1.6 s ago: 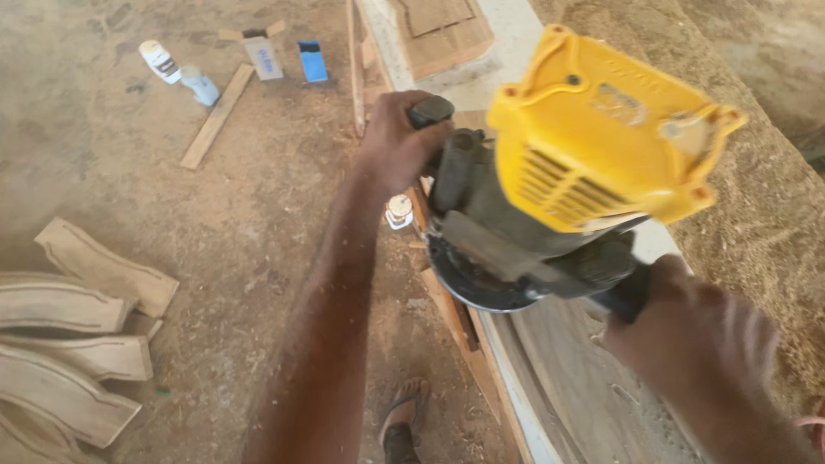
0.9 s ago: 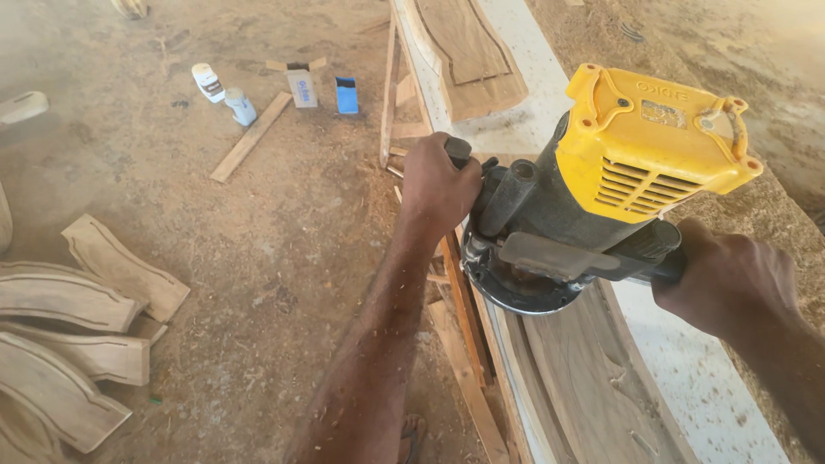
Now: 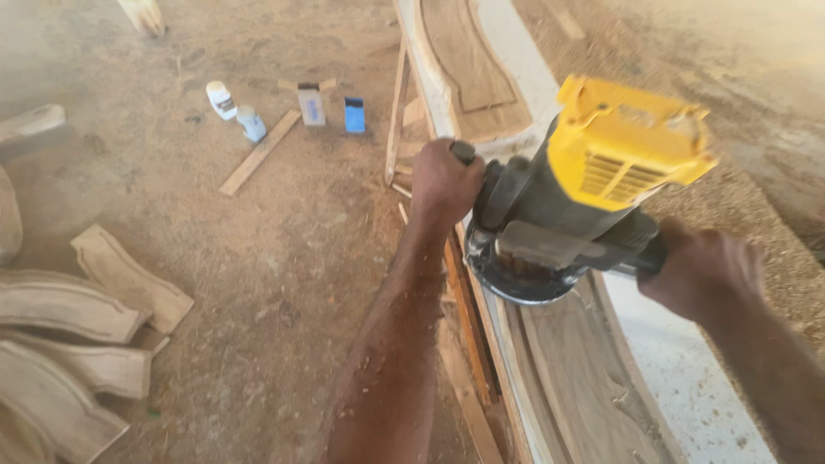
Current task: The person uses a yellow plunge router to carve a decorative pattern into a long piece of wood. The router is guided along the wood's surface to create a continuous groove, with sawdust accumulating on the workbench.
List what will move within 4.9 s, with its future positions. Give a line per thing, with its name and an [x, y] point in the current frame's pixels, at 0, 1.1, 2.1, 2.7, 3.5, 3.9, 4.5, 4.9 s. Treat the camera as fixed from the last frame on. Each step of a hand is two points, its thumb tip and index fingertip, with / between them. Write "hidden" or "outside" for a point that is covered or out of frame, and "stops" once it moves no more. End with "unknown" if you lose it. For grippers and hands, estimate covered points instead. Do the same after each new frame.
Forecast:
yellow and black plunge router: [583, 196] [583, 239] [584, 202] [569, 231] [572, 208] [562, 210] [572, 235] [564, 249]
left hand: [478, 158]/[466, 165] [476, 196]/[465, 201] [477, 165]/[467, 169] [467, 186]/[458, 188] [470, 169]/[459, 174] [464, 172]/[455, 172] [470, 194]/[460, 193] [459, 205]/[449, 208]
right hand: [649, 267]/[666, 257] [652, 308]/[670, 295] [649, 275]/[665, 259] [643, 296]/[661, 287] [640, 276]/[655, 260] [634, 267]/[646, 249] [646, 292]/[658, 279] [642, 306]/[656, 291]

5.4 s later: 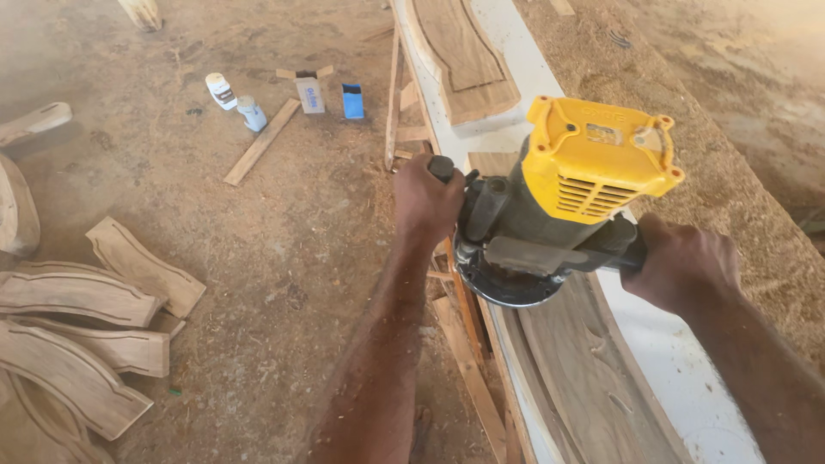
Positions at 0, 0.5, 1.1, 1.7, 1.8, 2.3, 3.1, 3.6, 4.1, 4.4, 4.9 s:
yellow and black plunge router: [558, 206] [554, 187] [556, 208] [557, 210] [556, 201] [551, 204] [550, 232] [575, 183] [582, 172] [585, 162] [581, 154]
left hand: [456, 172]/[446, 172] [457, 155]/[447, 162] [453, 176]/[443, 175] [454, 176]/[447, 179] [457, 167]/[447, 166] [451, 168]/[442, 169] [447, 196]/[441, 200] [467, 153]/[454, 159] [471, 143]/[459, 149] [475, 134]/[464, 139] [476, 127]/[465, 134]
right hand: [630, 263]/[645, 248] [623, 246]/[637, 231] [627, 262]/[644, 250] [627, 261]/[644, 244] [626, 255]/[641, 238] [624, 254]/[637, 240] [626, 272]/[636, 259] [636, 242]/[651, 231] [643, 240]/[662, 228] [642, 230]/[662, 216] [642, 221]/[654, 204]

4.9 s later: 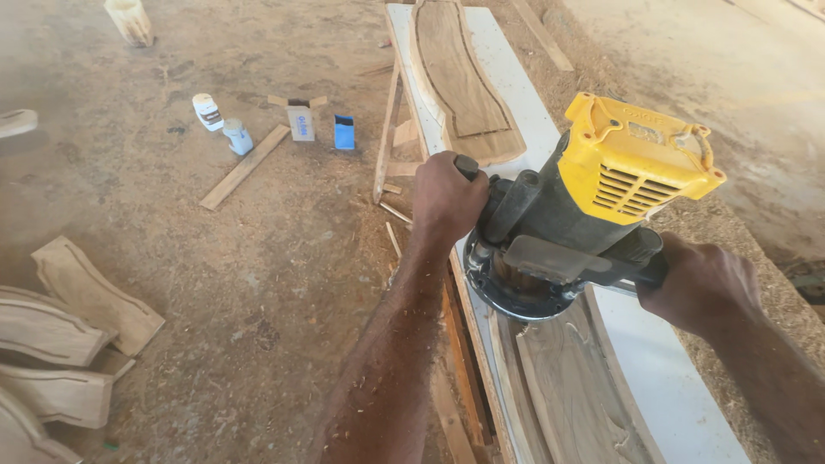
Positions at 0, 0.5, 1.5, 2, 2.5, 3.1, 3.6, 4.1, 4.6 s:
yellow and black plunge router: [586, 209] [572, 206] [535, 192] [550, 246] [546, 219] [530, 209] [551, 243] [542, 230] [532, 207]
left hand: [479, 173]/[467, 180] [476, 165]/[461, 172] [450, 151]/[439, 163] [461, 194]/[452, 201] [458, 173]/[448, 183] [446, 162]/[435, 166] [462, 192]/[451, 197] [454, 182]/[443, 189] [444, 163]/[433, 168]
right hand: [646, 281]/[658, 263] [636, 277]/[648, 263] [605, 265]/[617, 250] [627, 309]/[639, 297] [616, 294]/[631, 277] [602, 273]/[611, 256] [629, 307]/[639, 297] [619, 299]/[631, 284] [607, 271]/[617, 254]

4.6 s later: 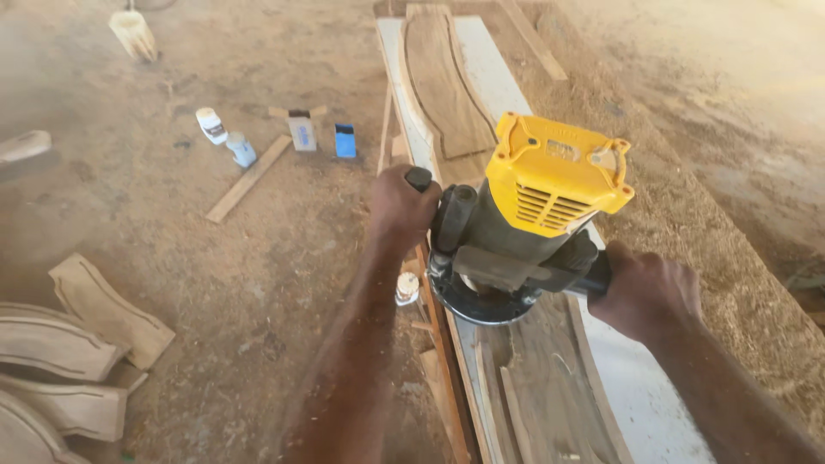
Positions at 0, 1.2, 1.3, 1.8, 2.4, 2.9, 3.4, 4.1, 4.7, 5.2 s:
yellow and black plunge router: [523, 226] [532, 283] [534, 273] [534, 251] [538, 284] [561, 268] [569, 270] [571, 285] [558, 249] [548, 224]
left hand: [433, 185]/[423, 190] [439, 234]/[428, 235] [439, 229]/[431, 234] [436, 212]/[428, 215] [436, 240]/[425, 241] [462, 227]/[450, 228] [462, 225]/[449, 227] [463, 241]/[450, 242] [452, 206]/[446, 217] [447, 185]/[437, 190]
right hand: [601, 288]/[612, 270] [614, 335]/[627, 318] [615, 332]/[627, 315] [611, 303]/[623, 289] [617, 330]/[629, 314] [631, 327]/[640, 310] [640, 328]/[653, 313] [640, 349]/[647, 328] [631, 309]/[640, 301] [612, 278]/[633, 275]

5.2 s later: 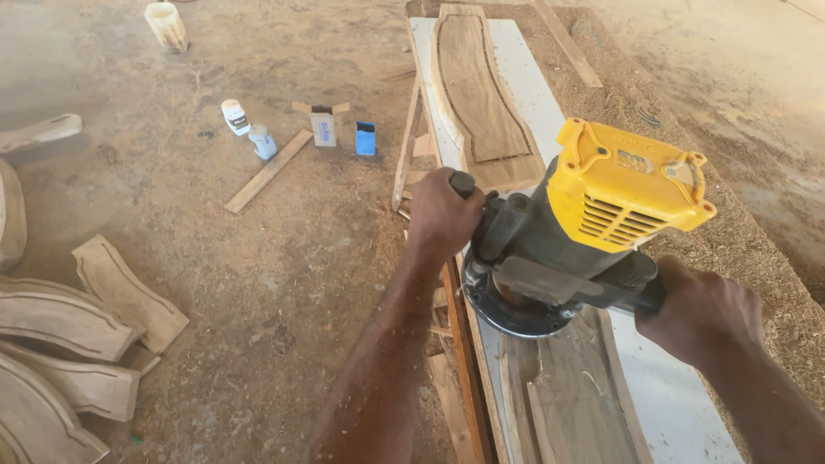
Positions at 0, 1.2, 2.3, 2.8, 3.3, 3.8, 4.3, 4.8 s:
yellow and black plunge router: [577, 235] [583, 299] [575, 297] [583, 268] [620, 314] [591, 253] [580, 233] [569, 237]
left hand: [475, 189]/[464, 194] [473, 237]/[462, 239] [474, 244]/[466, 249] [479, 213]/[469, 216] [501, 244]/[486, 239] [503, 200]/[488, 200] [482, 183]/[470, 189] [475, 189]/[467, 196]
right hand: [642, 295]/[664, 294] [660, 369]/[681, 357] [654, 365]/[669, 353] [657, 333]/[668, 326] [682, 396]/[708, 383] [665, 334]/[677, 317] [649, 314]/[664, 297] [640, 309]/[652, 292]

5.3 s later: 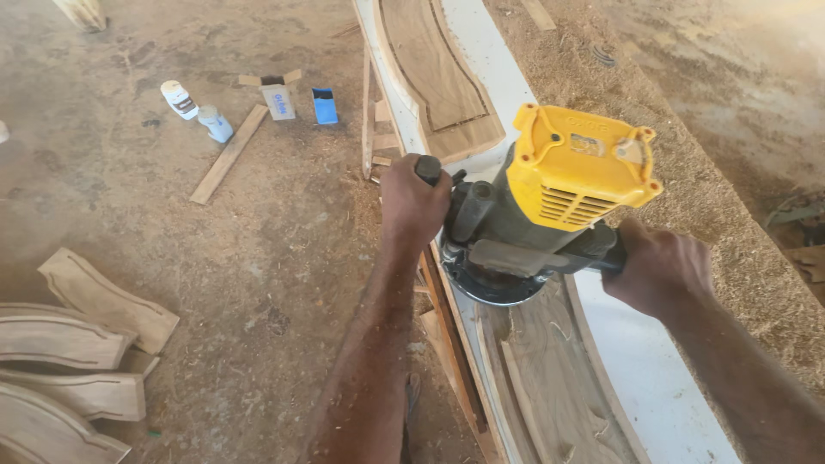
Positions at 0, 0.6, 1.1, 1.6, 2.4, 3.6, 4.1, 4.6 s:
yellow and black plunge router: [544, 210] [560, 248] [568, 200] [582, 185] [575, 186] [560, 232] [575, 186] [578, 183]
left hand: [443, 172]/[435, 173] [452, 207]/[443, 203] [465, 170]/[455, 170] [476, 154]/[462, 158] [474, 151]/[463, 156] [454, 197]/[442, 198] [468, 156]/[456, 158] [474, 151]/[462, 158]
right hand: [611, 265]/[624, 254] [624, 297]/[637, 271] [630, 260]/[646, 246] [640, 252]/[653, 236] [632, 242]/[649, 236] [625, 294]/[644, 287] [636, 247]/[653, 234] [634, 241]/[648, 225]

